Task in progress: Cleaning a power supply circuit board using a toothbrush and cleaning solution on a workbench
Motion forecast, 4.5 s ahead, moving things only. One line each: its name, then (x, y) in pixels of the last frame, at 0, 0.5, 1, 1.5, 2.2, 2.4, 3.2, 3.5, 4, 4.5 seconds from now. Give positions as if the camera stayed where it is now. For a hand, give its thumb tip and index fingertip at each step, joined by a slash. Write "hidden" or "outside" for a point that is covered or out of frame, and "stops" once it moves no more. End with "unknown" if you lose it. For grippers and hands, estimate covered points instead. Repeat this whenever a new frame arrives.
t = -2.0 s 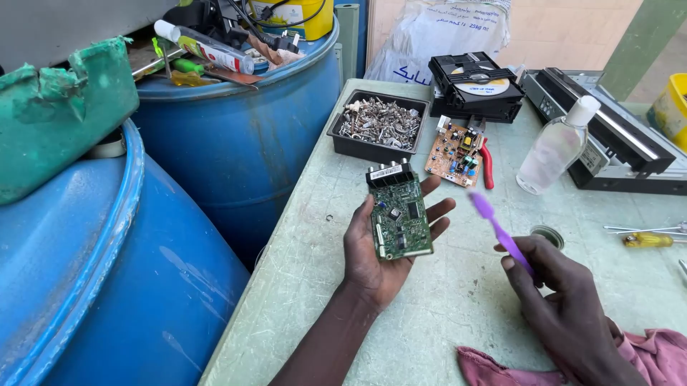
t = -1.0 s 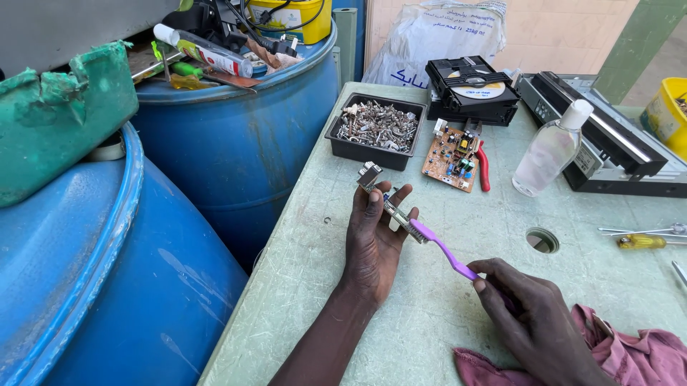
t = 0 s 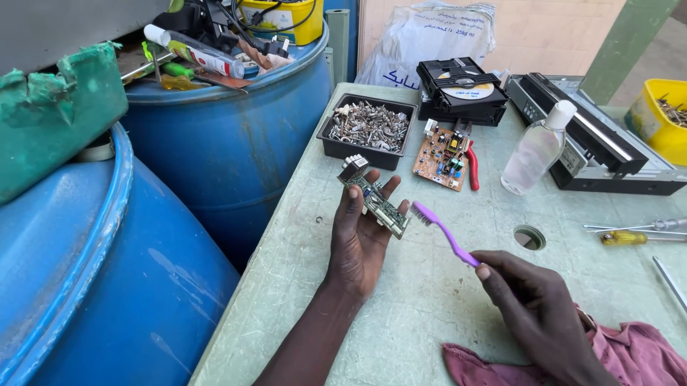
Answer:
green circuit board: (375, 198) (396, 208) (446, 236) (461, 243) (450, 235) (436, 220) (454, 233) (449, 230) (438, 210) (462, 219)
purple toothbrush: (453, 243) (456, 238) (487, 234) (484, 237) (494, 225) (479, 242) (510, 222) (506, 239) (456, 262) (440, 241)
left hand: (355, 191)/(369, 172) (376, 196)/(395, 174) (444, 242)/(444, 188) (462, 269)/(460, 205) (442, 243)/(439, 192) (426, 230)/(417, 176) (402, 204)/(427, 193) (413, 211)/(428, 204) (402, 207)/(414, 190) (424, 223)/(438, 199)
right hand: (481, 274)/(463, 263) (478, 275)/(463, 267) (465, 264)/(463, 254) (465, 265)/(460, 260) (498, 254)/(477, 258) (499, 266)/(489, 277) (496, 255)/(495, 265) (527, 241)/(502, 266) (472, 276)/(470, 293) (453, 271)/(438, 274)

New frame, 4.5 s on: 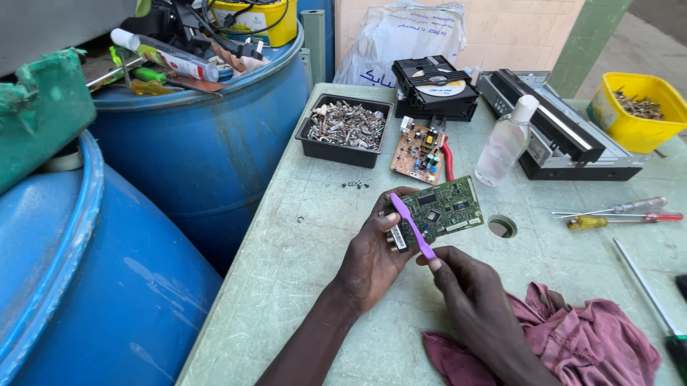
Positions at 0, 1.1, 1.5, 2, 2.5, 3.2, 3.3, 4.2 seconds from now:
green circuit board: (436, 212) (389, 195) (387, 196) (419, 219) (416, 219) (429, 221) (429, 220) (419, 223)
purple toothbrush: (418, 235) (418, 245) (417, 249) (438, 251) (445, 252) (447, 250) (459, 246) (482, 241)
left hand: (400, 218)/(413, 194) (352, 200)/(363, 184) (347, 198)/(357, 189) (390, 209)/(398, 199) (383, 207)/(396, 200) (401, 214)/(414, 206) (401, 214)/(411, 206) (388, 208)/(398, 211)
right hand: (430, 263)/(417, 267) (440, 274)/(440, 281) (439, 275)/(435, 280) (460, 256)/(458, 254) (461, 259)/(477, 260) (453, 258)/(474, 260) (471, 254)/(485, 251) (495, 248)/(506, 247)

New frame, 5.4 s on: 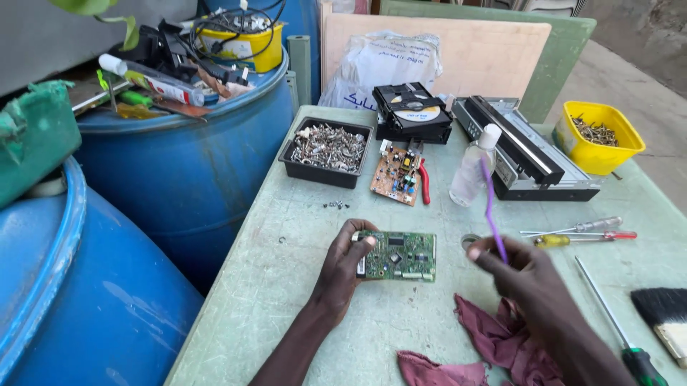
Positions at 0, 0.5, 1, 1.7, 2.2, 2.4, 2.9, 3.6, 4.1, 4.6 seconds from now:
green circuit board: (396, 256) (407, 234) (386, 256) (390, 259) (386, 265) (389, 267) (389, 272) (390, 274) (397, 279) (371, 260)
purple toothbrush: (491, 214) (456, 225) (430, 273) (391, 271) (403, 262) (407, 269) (408, 264) (431, 298) (446, 265) (467, 259)
left hand: (373, 240)/(376, 236) (360, 221)/(381, 212) (345, 206)/(383, 204) (350, 220)/(390, 216) (345, 229)/(380, 224) (349, 228)/(384, 225) (350, 225)/(390, 227) (366, 223)/(405, 232) (375, 225)/(414, 236) (325, 219)/(371, 211)
right hand: (470, 254)/(467, 259) (426, 258)/(434, 275) (460, 301)/(440, 315) (415, 292)/(425, 312) (433, 286)/(440, 305) (437, 293)/(457, 312) (435, 284)/(445, 301) (455, 296)/(457, 299) (476, 271)/(469, 274) (495, 274)/(488, 271)

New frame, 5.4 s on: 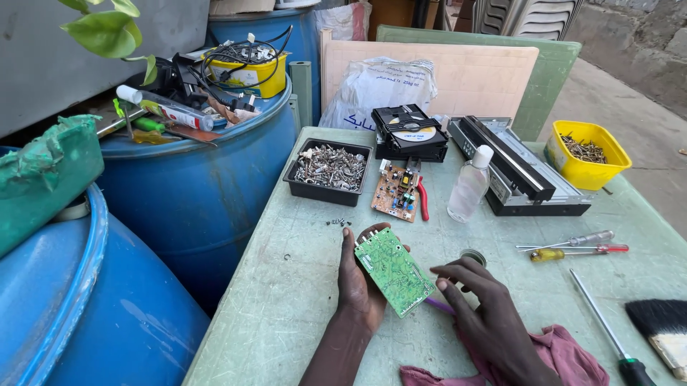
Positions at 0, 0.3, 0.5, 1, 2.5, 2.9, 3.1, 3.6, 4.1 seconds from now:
green circuit board: (393, 270) (418, 266) (431, 269) (466, 251) (467, 253) (440, 258) (431, 259) (385, 238) (396, 246)
purple toothbrush: (440, 306) (440, 306) (440, 306) (440, 306) (440, 306) (440, 306) (440, 306) (448, 272) (468, 256)
left hand: (345, 228)/(387, 226) (370, 233)/(402, 232) (392, 235)/(413, 233) (337, 228)/(366, 211) (437, 251)/(428, 218) (435, 259)/(428, 224) (429, 254)/(434, 230) (388, 248)/(396, 208) (379, 225)/(425, 219)
right hand: (439, 282)/(427, 274) (418, 308)/(431, 245) (425, 304)/(436, 248) (464, 275)/(476, 239) (477, 275)/(468, 240) (451, 297)/(456, 247) (451, 298)/(443, 242) (478, 285)/(474, 284) (486, 262)/(485, 273)

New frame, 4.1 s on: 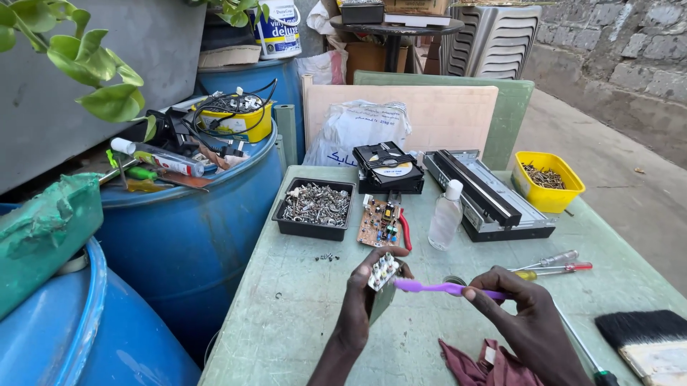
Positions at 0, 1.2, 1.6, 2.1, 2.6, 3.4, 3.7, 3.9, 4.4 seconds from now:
green circuit board: (382, 283) (389, 313) (391, 318) (392, 315) (380, 292) (366, 293) (367, 297) (369, 297) (366, 308)
purple toothbrush: (449, 287) (435, 286) (431, 292) (453, 289) (420, 311) (428, 312) (414, 309) (414, 305) (427, 297)
left hand: (365, 264)/(407, 256) (382, 280)/(425, 307) (387, 287)/(423, 312) (391, 282)/(420, 302) (364, 261)/(404, 281) (347, 260)/(393, 280) (347, 261)/(398, 286) (349, 260)/(400, 290) (328, 252)/(399, 267)
right hand: (466, 292)/(466, 302) (448, 284)/(449, 284) (442, 290)/(441, 287) (469, 288)/(466, 291) (441, 333)/(444, 351) (452, 335)/(467, 368) (436, 328)/(446, 356) (434, 323)/(445, 351) (447, 296)/(439, 303)

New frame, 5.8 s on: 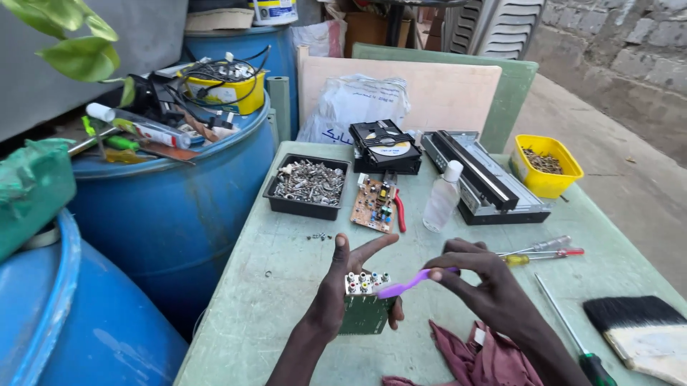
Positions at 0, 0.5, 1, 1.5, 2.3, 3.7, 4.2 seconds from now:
green circuit board: (365, 301) (362, 276) (363, 269) (368, 274) (359, 273) (361, 271) (365, 265)
purple toothbrush: (419, 279) (407, 272) (398, 279) (393, 279) (411, 286) (403, 283) (377, 306)
left hand: (340, 236)/(400, 232) (340, 238)/(372, 253) (332, 233)/(383, 259) (340, 236)/(386, 264) (331, 242)/(373, 261) (340, 249)/(359, 250) (345, 257)/(361, 250)
right hand: (428, 274)/(417, 275) (426, 301)/(410, 286) (419, 313)/(408, 300) (410, 312)/(398, 299) (431, 316)/(417, 307) (423, 301)/(407, 315) (395, 328)/(395, 351)

